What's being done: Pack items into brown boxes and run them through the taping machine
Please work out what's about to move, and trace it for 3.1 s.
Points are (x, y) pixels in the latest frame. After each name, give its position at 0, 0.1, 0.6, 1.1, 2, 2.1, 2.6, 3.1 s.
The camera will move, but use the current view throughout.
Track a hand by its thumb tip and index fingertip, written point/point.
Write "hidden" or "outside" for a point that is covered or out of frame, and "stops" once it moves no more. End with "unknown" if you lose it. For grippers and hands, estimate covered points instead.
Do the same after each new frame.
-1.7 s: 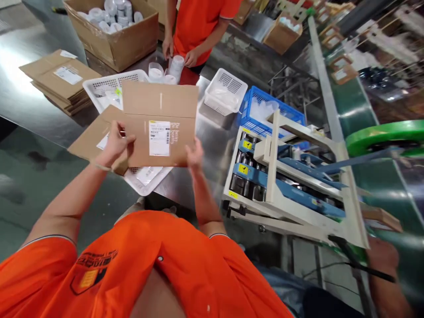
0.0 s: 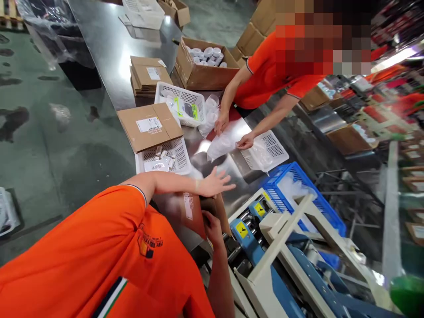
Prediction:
small brown cardboard box: (202, 213) (202, 212) (199, 208) (204, 208) (212, 200) (209, 203) (205, 201) (212, 202)
bagged white round containers: (221, 146) (221, 146) (221, 146) (221, 146) (221, 146) (221, 146) (214, 148) (239, 177)
left hand: (219, 192)/(228, 188) (215, 190)/(220, 187) (205, 194)/(204, 197) (200, 203)/(210, 192) (194, 199)/(210, 180) (192, 198)/(212, 184) (192, 208)/(213, 191) (199, 206)/(211, 185)
right hand: (201, 216)/(196, 214) (202, 216)/(198, 214) (203, 215)/(200, 216) (217, 207)/(214, 204) (181, 205)/(180, 210) (178, 212)/(177, 214) (213, 147)/(218, 142) (255, 194)/(250, 200)

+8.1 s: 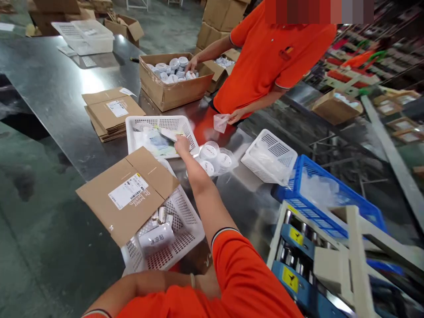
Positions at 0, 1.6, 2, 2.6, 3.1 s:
small brown cardboard box: hidden hidden (239, 287) (238, 282) (230, 275)
bunch of green-trimmed mask packets: (169, 136) (162, 232) stops
single green-trimmed mask packet: hidden hidden (237, 287) (240, 279) hidden

